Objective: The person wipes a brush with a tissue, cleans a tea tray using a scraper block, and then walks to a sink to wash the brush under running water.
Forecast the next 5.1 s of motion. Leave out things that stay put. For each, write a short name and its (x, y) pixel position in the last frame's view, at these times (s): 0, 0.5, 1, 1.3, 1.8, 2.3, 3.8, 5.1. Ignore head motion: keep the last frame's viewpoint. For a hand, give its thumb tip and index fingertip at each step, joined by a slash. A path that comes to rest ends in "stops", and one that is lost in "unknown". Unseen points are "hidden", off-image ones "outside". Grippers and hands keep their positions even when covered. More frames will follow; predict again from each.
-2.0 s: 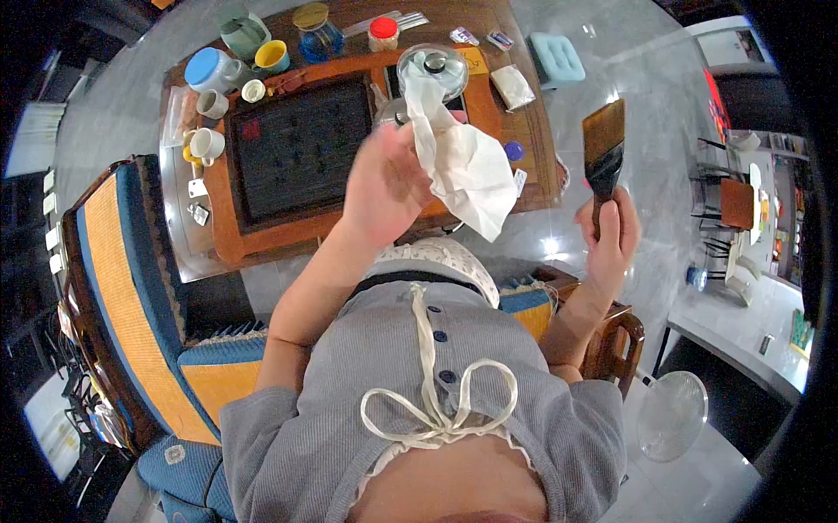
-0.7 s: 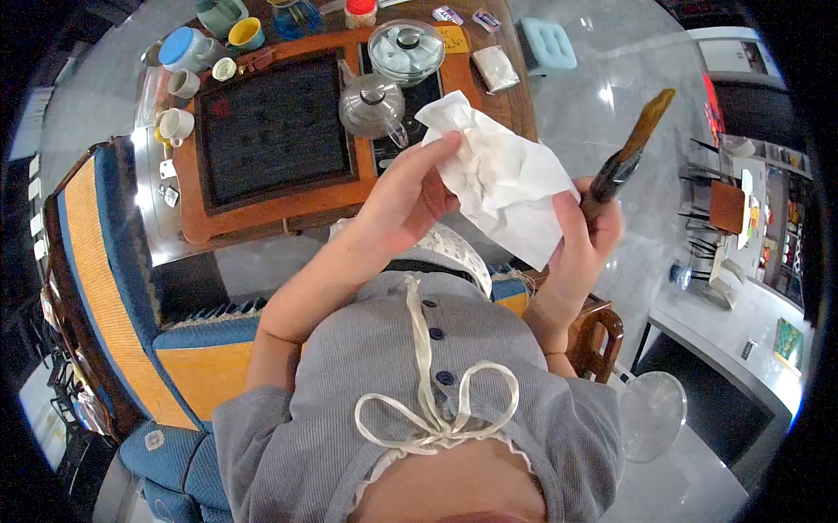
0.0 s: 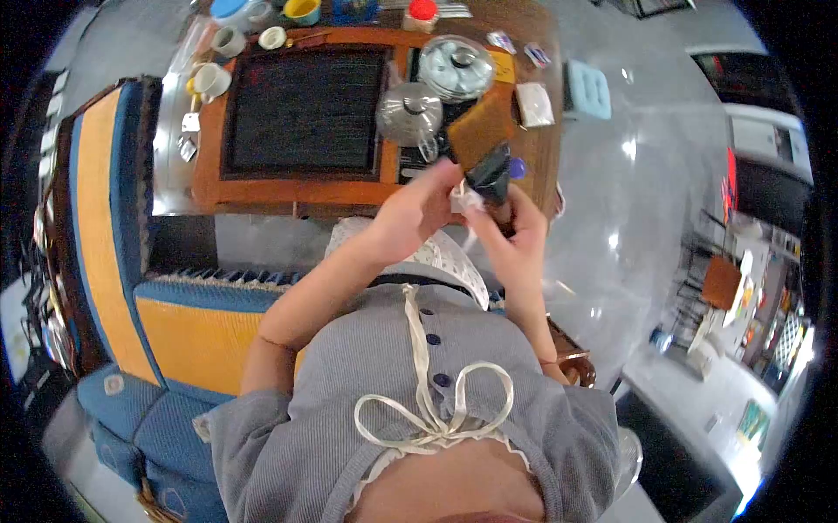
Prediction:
white paper tissue: (463, 200) (317, 199) (239, 166) (213, 142) (180, 171) (188, 168) (188, 233) (194, 230)
flat brush with dark handle: (488, 167) (324, 170) (282, 102) (206, 117) (168, 165) (176, 160) (175, 229) (182, 224)
small gold spoon: (304, 38) (304, 38) (304, 38) (304, 38) (295, 41) hidden (336, 36) (336, 36)
reddish-brown scraper block: (310, 38) (310, 38) (310, 38) (310, 38) (310, 38) (310, 38) (254, 77) (335, 72)
left hand: (447, 162)/(486, 166) (308, 178)/(326, 175) (231, 158)/(246, 162) (217, 134)/(228, 128) (176, 173)/(185, 173) (183, 168)/(192, 171) (184, 235)/(192, 236) (190, 231)/(198, 233)
right hand: (468, 209)/(480, 201) (337, 195)/(342, 179) (286, 121)/(299, 118) (211, 129)/(216, 134) (299, 39)/(302, 36) (333, 35)/(337, 36) (249, 66)/(256, 63) (325, 66)/(339, 59)

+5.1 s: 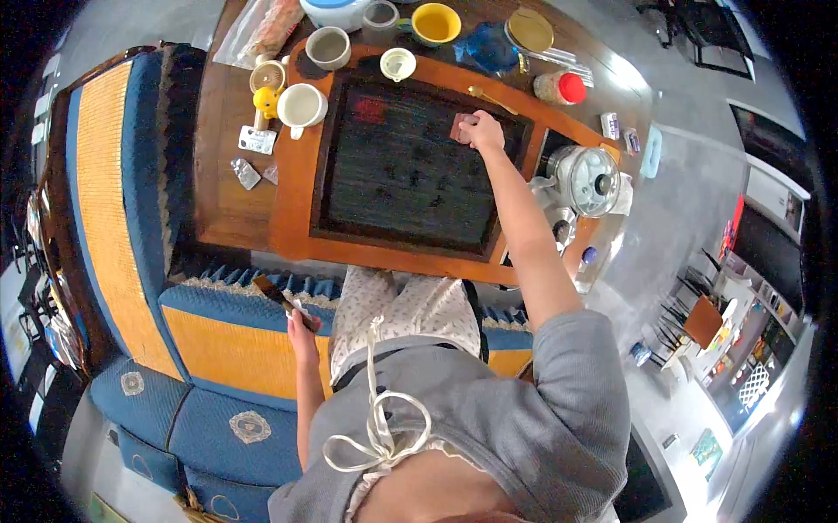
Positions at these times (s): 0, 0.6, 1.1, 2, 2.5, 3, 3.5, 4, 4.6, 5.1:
white paper tissue: (297, 307) (300, 302) (295, 290) (288, 288) (290, 290) (289, 285) (283, 316) (286, 301) stops
flat brush with dark handle: (278, 298) (281, 290) (278, 281) (271, 278) (271, 278) (271, 273) (263, 307) (269, 291) stops
reddish-brown scraper block: (463, 128) (505, 146) (475, 123) (438, 113) (504, 134) (492, 122) (355, 118) (473, 145) (490, 152) (508, 160)
left hand: (294, 310)/(301, 309) (295, 304)/(304, 303) (292, 296)/(300, 294) (285, 291)/(294, 291) (286, 293)/(293, 294) (285, 288)/(293, 290) (279, 317)/(286, 316) (284, 307)/(291, 305) stops
right hand: (462, 125)/(475, 117) (511, 136)/(515, 136) (473, 118)/(489, 118) (440, 106)/(451, 107) (505, 129)/(519, 132) (492, 114)/(501, 118) (354, 114)/(365, 115) (473, 141)/(487, 143) (496, 149)/(504, 151) (517, 154)/(518, 156)

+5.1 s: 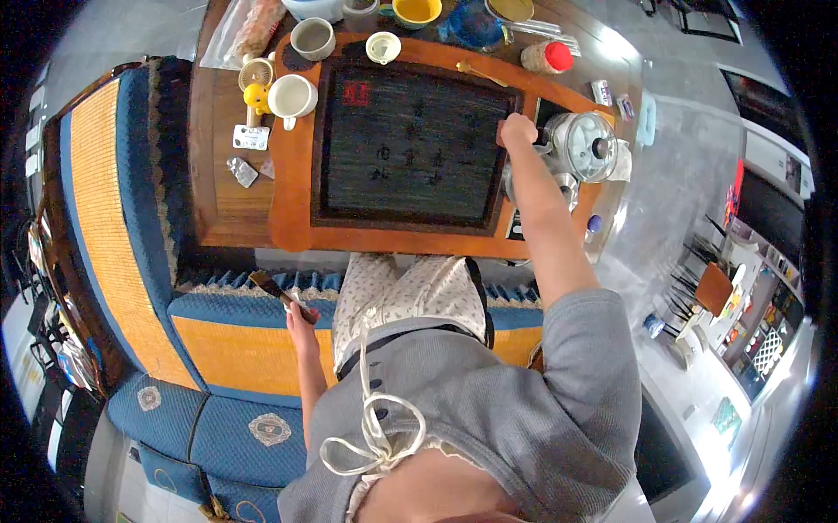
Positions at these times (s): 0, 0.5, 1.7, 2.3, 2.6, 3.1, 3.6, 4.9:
white paper tissue: (292, 298) (292, 291) (289, 314) (287, 355) (271, 338) (212, 299) (214, 291) (306, 323)
flat brush with dark handle: (272, 289) (273, 283) (272, 304) (271, 345) (255, 325) (200, 287) (202, 279) (289, 311)
reddish-brown scraper block: (503, 132) (431, 104) (345, 155) (342, 217) (337, 161) (340, 169) (358, 209) (487, 214)
left hand: (291, 302)/(298, 302) (290, 295)/(298, 295) (287, 318)/(294, 318) (286, 357)/(294, 357) (268, 340)/(276, 340) (211, 304)/(219, 302) (212, 295)/(219, 297) (305, 326)/(311, 327)
right hand: (511, 125)/(513, 127) (432, 100)/(440, 103) (348, 150)/(348, 160) (345, 208)/(341, 214) (339, 154)/(344, 159) (339, 166)/(350, 168) (356, 205)/(366, 206) (488, 212)/(495, 203)

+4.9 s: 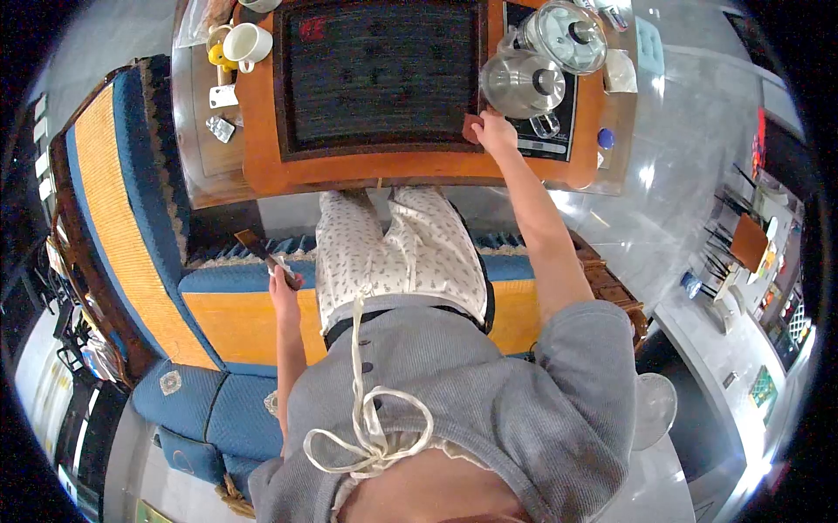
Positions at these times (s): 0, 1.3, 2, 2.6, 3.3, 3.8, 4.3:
white paper tissue: (278, 263) (243, 255) (245, 257) (224, 258) (233, 248) (233, 247) (239, 239)
flat brush with dark handle: (259, 251) (227, 244) (229, 247) (208, 246) (218, 234) (216, 235) (224, 223)
reddish-brown scraper block: (474, 128) (462, 119) (322, 99) (426, 99) (320, 80) (416, 83) (473, 107)
left hand: (276, 266)/(284, 269) (243, 260)/(252, 263) (244, 264)/(254, 265) (222, 261)/(231, 262) (230, 253)/(240, 256) (230, 252)/(239, 254) (235, 240)/(244, 242)
right hand: (473, 125)/(481, 115) (460, 114)/(474, 109) (314, 96)/(327, 86) (426, 93)/(442, 95) (313, 79)/(328, 70) (417, 75)/(432, 82) (467, 101)/(479, 105)

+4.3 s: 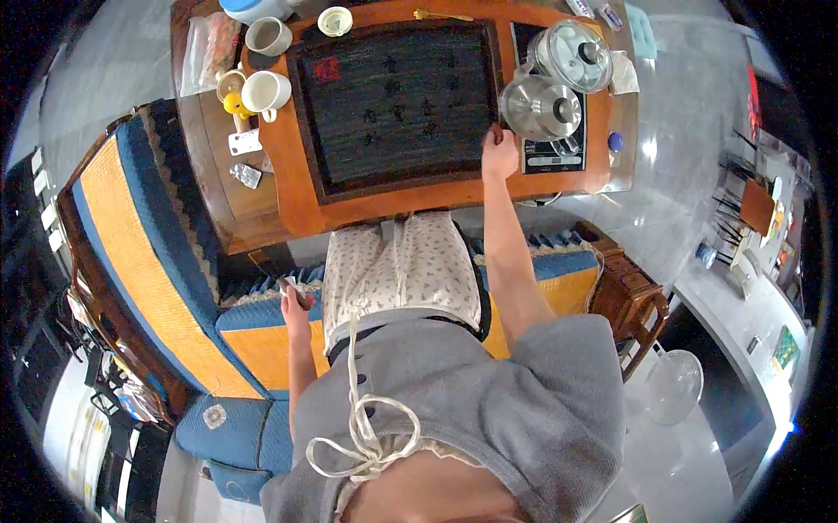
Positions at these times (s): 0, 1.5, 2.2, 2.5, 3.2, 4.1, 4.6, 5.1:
white paper tissue: (291, 284) (277, 272) (271, 241) (272, 244) (266, 250) (268, 242) (261, 252) (270, 240)
flat brush with dark handle: (272, 271) (261, 257) (256, 220) (258, 225) (250, 230) (255, 222) (245, 234) (255, 222)
reddish-brown scraper block: (495, 136) (486, 132) (475, 100) (480, 154) (438, 56) (469, 175) (414, 61) (443, 170)
left hand: (287, 285)/(295, 286) (277, 275)/(285, 277) (266, 240)/(273, 243) (268, 244)/(275, 247) (262, 249)/(269, 254) (268, 244)/(274, 246) (258, 252)/(266, 255) (267, 242)/(274, 245)
right hand: (489, 132)/(500, 133) (494, 126)/(500, 131) (479, 100)/(475, 106) (486, 153)/(482, 160) (442, 53)/(441, 62) (474, 173)/(471, 179) (416, 60)/(417, 65) (447, 170)/(444, 179)

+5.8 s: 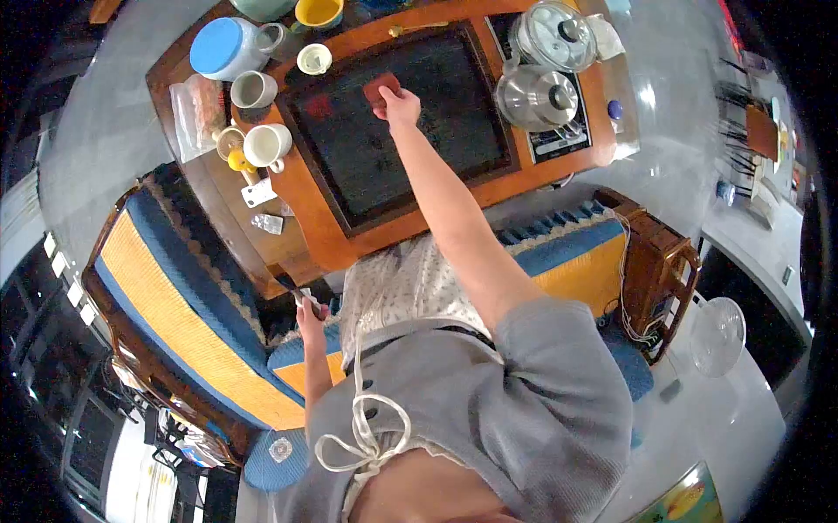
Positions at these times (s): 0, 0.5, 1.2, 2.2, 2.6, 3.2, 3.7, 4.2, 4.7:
white paper tissue: (305, 294) (309, 295) (302, 306) (289, 299) (279, 317) (279, 299) (277, 313) (279, 302) (281, 311)
flat brush with dark handle: (288, 284) (291, 282) (284, 294) (272, 287) (263, 307) (263, 288) (260, 302) (263, 292) (266, 300)
reddish-brown scraper block: (381, 90) (427, 165) (365, 84) (396, 156) (355, 97) (406, 210) (337, 91) (386, 178) (354, 159)
left hand: (304, 298)/(311, 299) (306, 298)/(314, 300) (300, 309)/(309, 309) (287, 302)/(295, 304) (278, 318)/(286, 319) (276, 301)/(285, 303) (274, 314)/(283, 316) (276, 304)/(286, 305) (280, 312)/(289, 314)
right hand: (383, 86)/(384, 90) (428, 165)/(429, 171) (365, 81)/(366, 85) (395, 152)/(397, 155) (355, 94)/(358, 101) (406, 203)/(407, 208) (335, 87)/(338, 93) (387, 176)/(389, 182) (356, 153)/(355, 159)

